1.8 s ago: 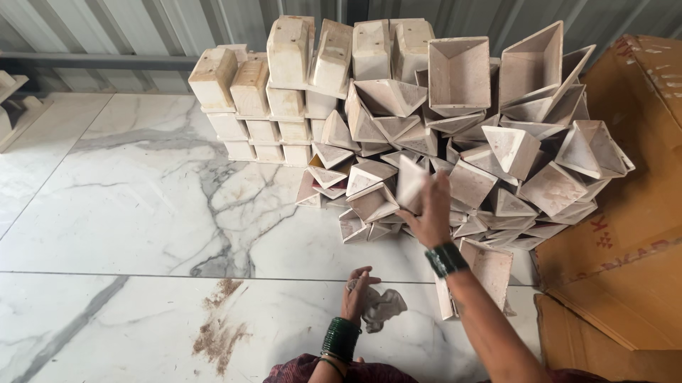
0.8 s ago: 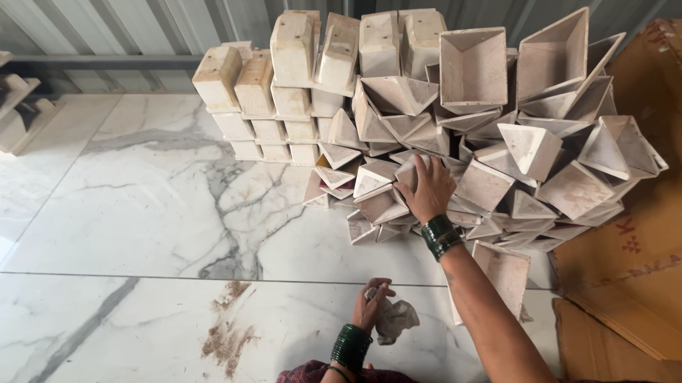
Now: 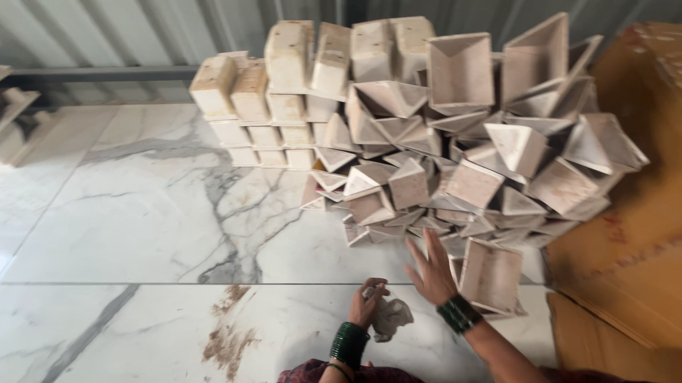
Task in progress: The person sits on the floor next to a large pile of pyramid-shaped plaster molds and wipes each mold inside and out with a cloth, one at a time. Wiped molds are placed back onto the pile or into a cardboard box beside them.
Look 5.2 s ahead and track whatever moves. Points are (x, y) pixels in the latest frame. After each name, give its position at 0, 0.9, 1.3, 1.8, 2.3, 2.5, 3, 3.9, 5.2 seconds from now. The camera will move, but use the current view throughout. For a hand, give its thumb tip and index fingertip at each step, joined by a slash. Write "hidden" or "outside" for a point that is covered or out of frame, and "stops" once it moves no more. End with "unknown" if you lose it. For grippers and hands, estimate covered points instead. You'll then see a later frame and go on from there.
grey cloth: (391, 317) (326, 309) (325, 306) (332, 303) (339, 305) (337, 306) (346, 308) (378, 320) (424, 312)
small pyramid-shaped plaster mold: hidden hidden (496, 296) (533, 304) (455, 313) (403, 327) (411, 324) (377, 275) (370, 277)
left hand: (382, 284)/(387, 282) (305, 288)/(310, 280) (302, 286)/(308, 279) (309, 283)/(315, 277) (318, 283)/(324, 276) (315, 285)/(323, 279) (324, 286)/(331, 280) (366, 288)/(371, 282) (359, 280)/(364, 275)
right hand: (407, 266)/(410, 238) (490, 290)/(513, 267) (502, 301)/(506, 273) (539, 282)/(546, 288) (482, 297)/(465, 286) (424, 301)/(415, 301) (437, 307)/(427, 305) (410, 283)/(381, 284) (439, 309)/(429, 298)

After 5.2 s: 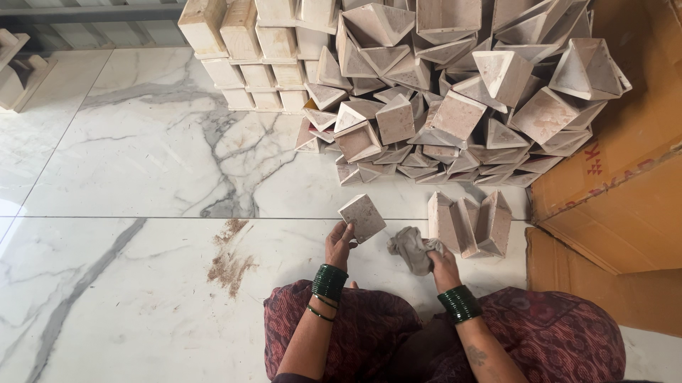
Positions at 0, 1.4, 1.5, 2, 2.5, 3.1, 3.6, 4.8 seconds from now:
grey cloth: (412, 250) (395, 271) (392, 269) (403, 254) (365, 251) (410, 264) (406, 269) (404, 270)
left hand: (352, 220)/(357, 217) (352, 219)/(356, 216) (352, 219)/(355, 217) (350, 221)/(353, 215) (350, 222)/(355, 219) (340, 217)/(347, 216) stops
right hand: (427, 247)/(418, 238) (403, 273)/(399, 260) (402, 274)/(398, 264) (391, 253)/(404, 234) (363, 255)/(362, 236) (407, 267)/(405, 252) (405, 272)/(402, 257) (401, 275)/(399, 260)

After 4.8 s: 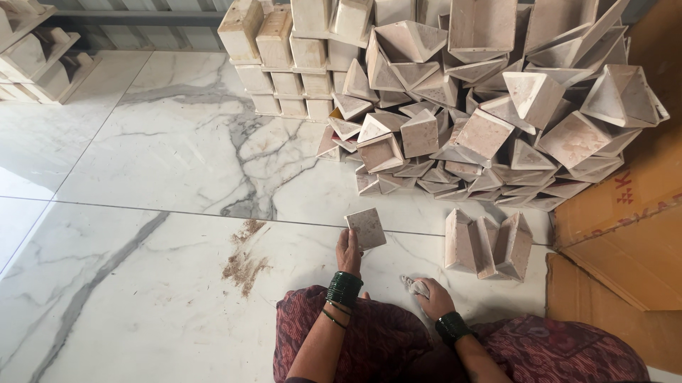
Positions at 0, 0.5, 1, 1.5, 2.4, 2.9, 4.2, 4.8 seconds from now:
grey cloth: (416, 286) (415, 287) (419, 240) (420, 245) (432, 276) (381, 297) (399, 288) (368, 295)
small pyramid-shaped plaster mold: (365, 229) (367, 229) (383, 243) (378, 240) (397, 251) (378, 251) (364, 246) (358, 242)
left hand: (353, 225)/(359, 224) (353, 225)/(360, 225) (360, 229)/(369, 233) (353, 230)/(364, 234) (366, 235)/(377, 230) (354, 234)/(376, 230) (351, 233)/(358, 228) (338, 229)/(355, 222)
right hand: (413, 290)/(412, 275) (412, 290)/(411, 276) (416, 241)/(417, 233) (416, 248)/(418, 236) (409, 273)/(407, 267) (381, 299)/(371, 281) (396, 282)/(386, 283) (370, 307)/(361, 295)

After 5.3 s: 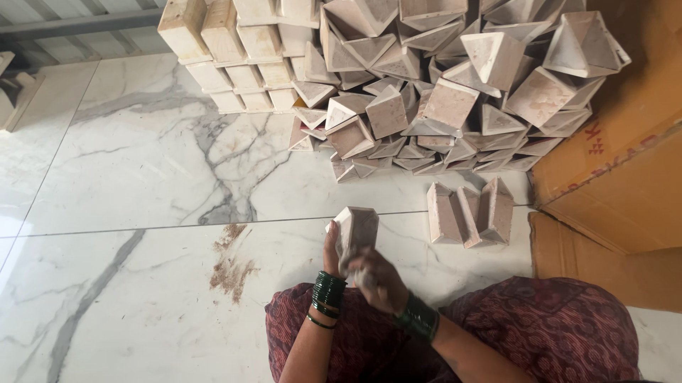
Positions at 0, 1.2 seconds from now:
grey cloth: (361, 274) (382, 267)
left hand: (333, 223)/(359, 216) (324, 226)/(343, 218)
right hand: (357, 276)/(355, 274) (379, 262)/(375, 254)

